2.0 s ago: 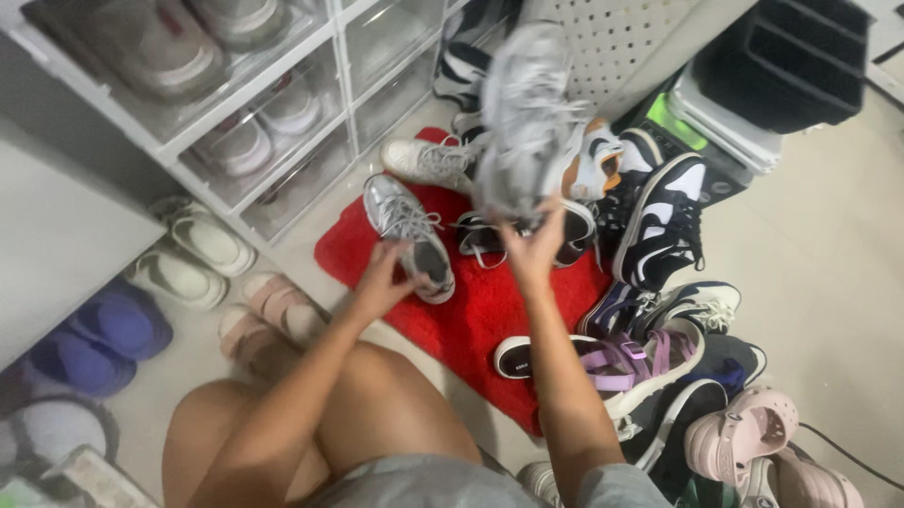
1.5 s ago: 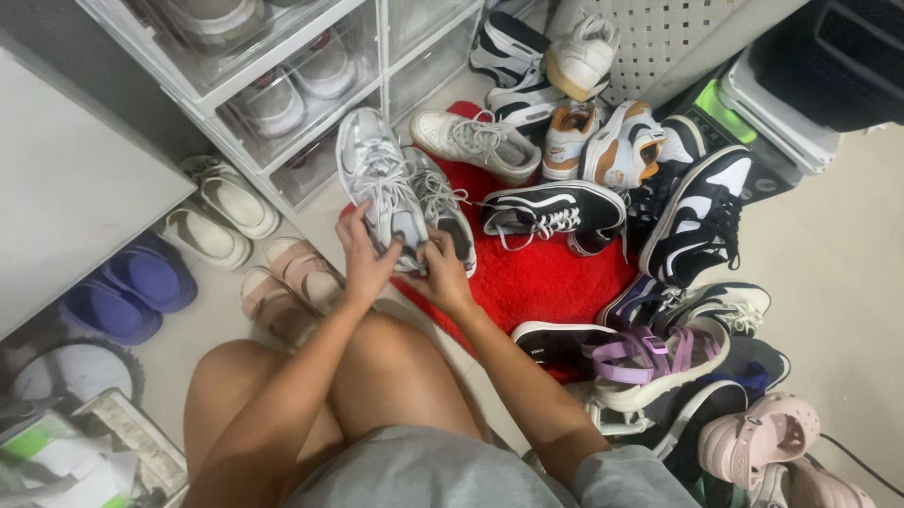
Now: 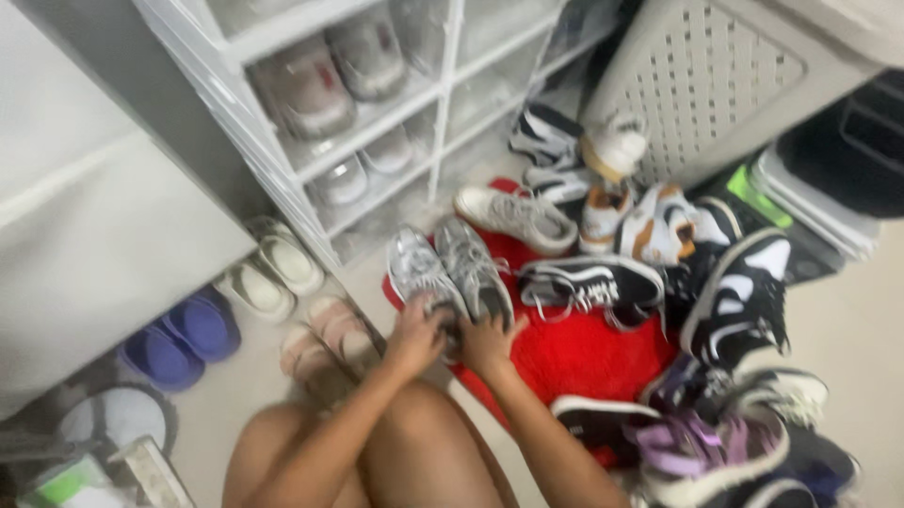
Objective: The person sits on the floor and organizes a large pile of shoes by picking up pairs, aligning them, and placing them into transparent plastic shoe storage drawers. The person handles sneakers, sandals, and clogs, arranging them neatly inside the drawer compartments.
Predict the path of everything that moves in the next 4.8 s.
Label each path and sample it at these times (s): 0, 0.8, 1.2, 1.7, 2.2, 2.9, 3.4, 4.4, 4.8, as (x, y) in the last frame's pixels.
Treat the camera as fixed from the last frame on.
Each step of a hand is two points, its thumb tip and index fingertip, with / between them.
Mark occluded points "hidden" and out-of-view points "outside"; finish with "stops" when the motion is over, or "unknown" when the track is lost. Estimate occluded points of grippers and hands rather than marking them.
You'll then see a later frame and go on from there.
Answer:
silver-gray running sneaker: (421, 282) (416, 275) (411, 281) (408, 322) (344, 169) outside outside hidden hidden
silver-gray running sneaker: (473, 271) (467, 265) (466, 270) (520, 322) (712, 145) hidden hidden hidden hidden
left hand: (442, 337)/(448, 311) (435, 336)/(435, 329) (444, 349)/(437, 340) (458, 390)/(473, 332) (508, 454)/(566, 257) outside outside unknown
right hand: (453, 350)/(464, 319) (453, 348)/(459, 325) (448, 359)/(457, 331) (459, 415)/(486, 358) outside/(574, 342) unknown

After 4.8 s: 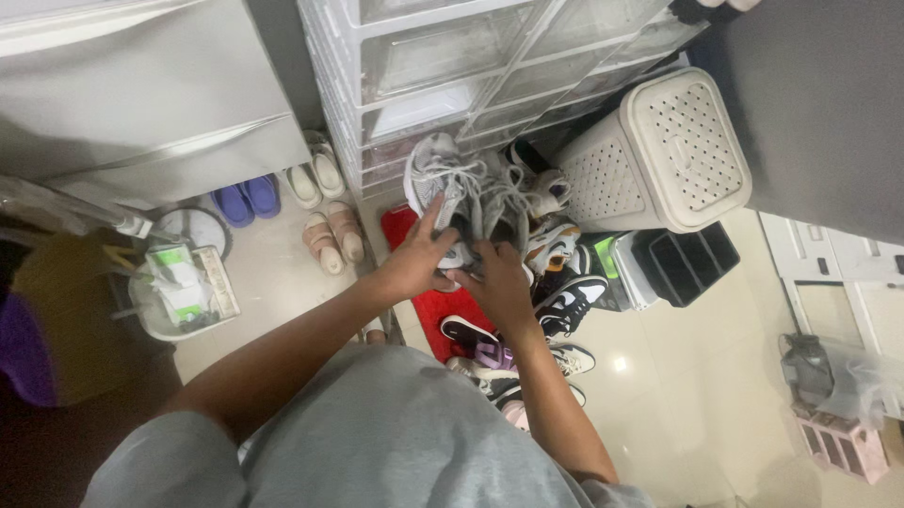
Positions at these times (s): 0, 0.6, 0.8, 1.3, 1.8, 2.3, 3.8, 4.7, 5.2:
silver-gray running sneaker: (438, 195) (402, 191) (399, 203) (390, 206) (387, 202) (394, 158) (408, 131) (382, 103) (382, 103)
silver-gray running sneaker: (501, 214) (466, 164) (459, 149) (445, 115) (442, 113) (442, 80) (437, 96) stops
left hand: (451, 287)/(458, 234) (403, 267)/(394, 218) (403, 280)/(392, 221) (394, 282)/(381, 232) (392, 273)/(381, 214) (396, 221)/(388, 171) (409, 171)/(412, 121) (367, 218)/(377, 192) (374, 202)/(368, 167)
right hand: (452, 277)/(476, 247) (474, 236)/(470, 223) (464, 204)/(459, 191) (447, 144)/(429, 127) (431, 143)/(468, 96) (423, 78)/(457, 54) (408, 167)/(418, 123) (417, 126)/(451, 98) (455, 159)/(467, 155)

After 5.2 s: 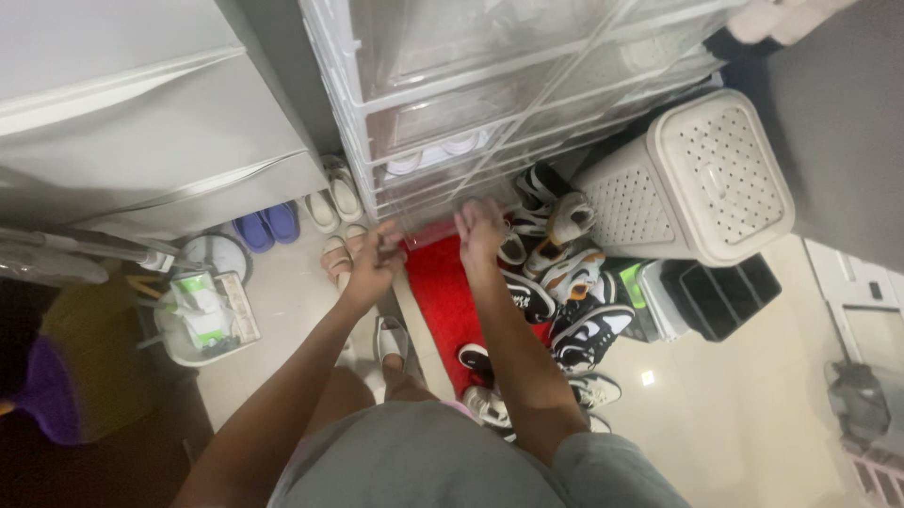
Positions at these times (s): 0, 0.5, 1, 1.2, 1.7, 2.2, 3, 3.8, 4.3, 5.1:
black-and-white Nike sneaker: (590, 336) (590, 336) (590, 336) (590, 336) (590, 336) (590, 336) (590, 336) (602, 329) (603, 334) (524, 307)
clear plastic shoe box door: (435, 212) (442, 170) (458, 163) (462, 190) stops
clear plastic shoe box door: (449, 113) (449, 113) (490, 121) (492, 124) (478, 190) (456, 212) hidden hidden hidden hidden
left hand: (399, 258)/(392, 223) (348, 179)/(404, 179) (404, 169)/(427, 167) (419, 161)/(434, 156) (429, 179)/(431, 170) (433, 247)/(433, 238) (552, 344)/(543, 358) (549, 340)/(551, 337) (564, 352)/(574, 343) (535, 324)/(524, 312)
right hand: (479, 204)/(490, 197) (517, 137)/(505, 135) (530, 101)/(513, 105) (530, 98)/(521, 102) (538, 180)/(545, 169) (501, 267)/(511, 248) (585, 369)/(587, 362) (565, 353)/(580, 352) (575, 350)/(581, 352) (567, 335)/(576, 333)

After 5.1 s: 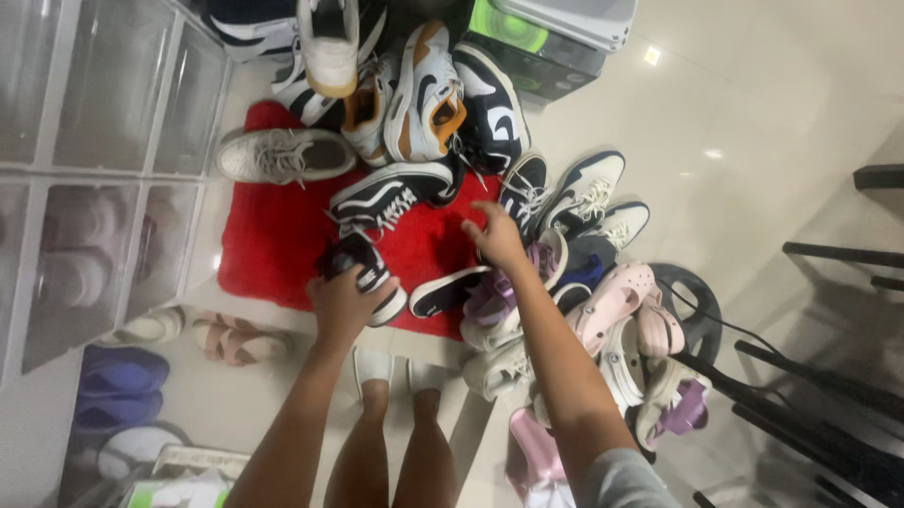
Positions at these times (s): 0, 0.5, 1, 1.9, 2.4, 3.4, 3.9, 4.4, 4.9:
black-and-white Nike sneaker: (360, 274) (358, 258) (354, 297) outside outside hidden hidden hidden hidden
black-and-white Nike sneaker: (489, 110) (489, 110) (486, 120) (454, 409) outside hidden hidden hidden hidden
left hand: (396, 284)/(369, 278) (397, 267)/(379, 274) (396, 305)/(375, 299) outside/(450, 507) outside unknown
right hand: (464, 221)/(473, 201) (484, 142)/(472, 149) (524, 150)/(509, 156) (493, 349)/(466, 354) outside unknown

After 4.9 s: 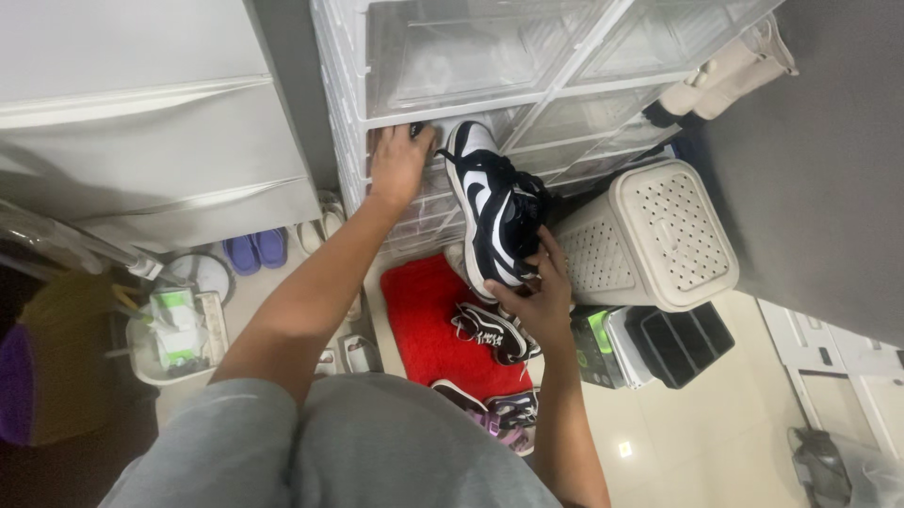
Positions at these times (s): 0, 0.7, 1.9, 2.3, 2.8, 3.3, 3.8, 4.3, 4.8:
black-and-white Nike sneaker: (497, 209) (466, 170) (440, 120) stops
clear plastic shoe box door: hidden (425, 201) (425, 201) (425, 201) (432, 204) (435, 136) (436, 136) (434, 139) (443, 164)
left hand: (419, 151)/(431, 133) (415, 226)/(425, 172) (402, 259)/(403, 215) (385, 249)/(399, 229) (405, 251)/(403, 242) (383, 145)/(373, 136) (408, 127)/(340, 89) (395, 130)/(348, 96) (405, 191)/(373, 147)
right hand: (490, 280)/(518, 262) (455, 219)/(479, 203) (426, 135)/(460, 96) (446, 155)/(457, 137) (511, 202)/(512, 193) (452, 132)/(536, 108) (421, 131)/(527, 110) (431, 126)/(527, 111) (459, 186)/(495, 156)

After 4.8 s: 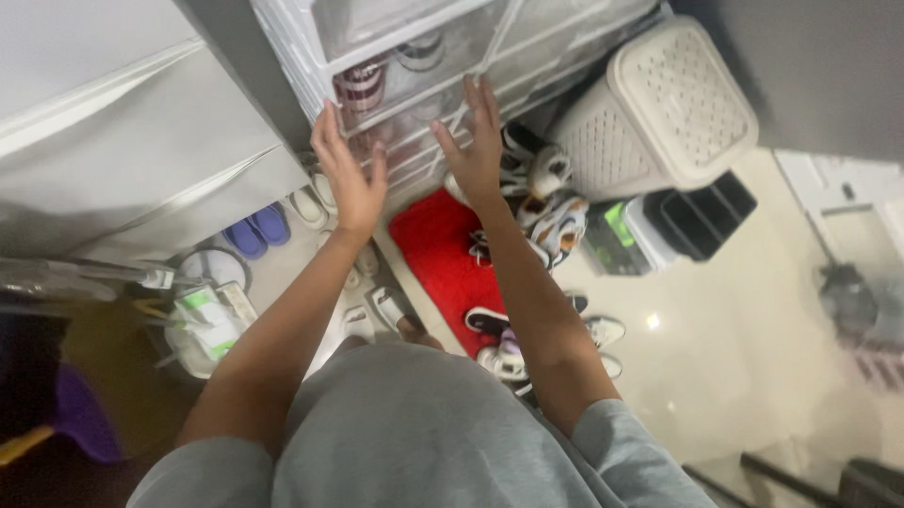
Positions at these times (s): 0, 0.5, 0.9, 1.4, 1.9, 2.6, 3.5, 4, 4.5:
cream-and-navy sneaker: (600, 330) (600, 330) (600, 330) (600, 330) (600, 330) (614, 320) (613, 321) (582, 274) (576, 279)
left hand: (377, 145)/(326, 104) (456, 250)/(455, 236) (493, 304)/(466, 309) (534, 319)/(544, 312) (565, 321)/(583, 306) (565, 312)/(576, 301) (549, 310)/(557, 301) (574, 299)/(595, 271) (574, 296)/(589, 280)
right hand: (435, 124)/(468, 77) (492, 237)/(488, 237) (531, 297)/(525, 317) (558, 317)/(555, 330) (575, 319)/(590, 307) (592, 319)/(608, 320) (592, 314)/(603, 316) (589, 273)/(604, 273) (620, 333)/(630, 338)

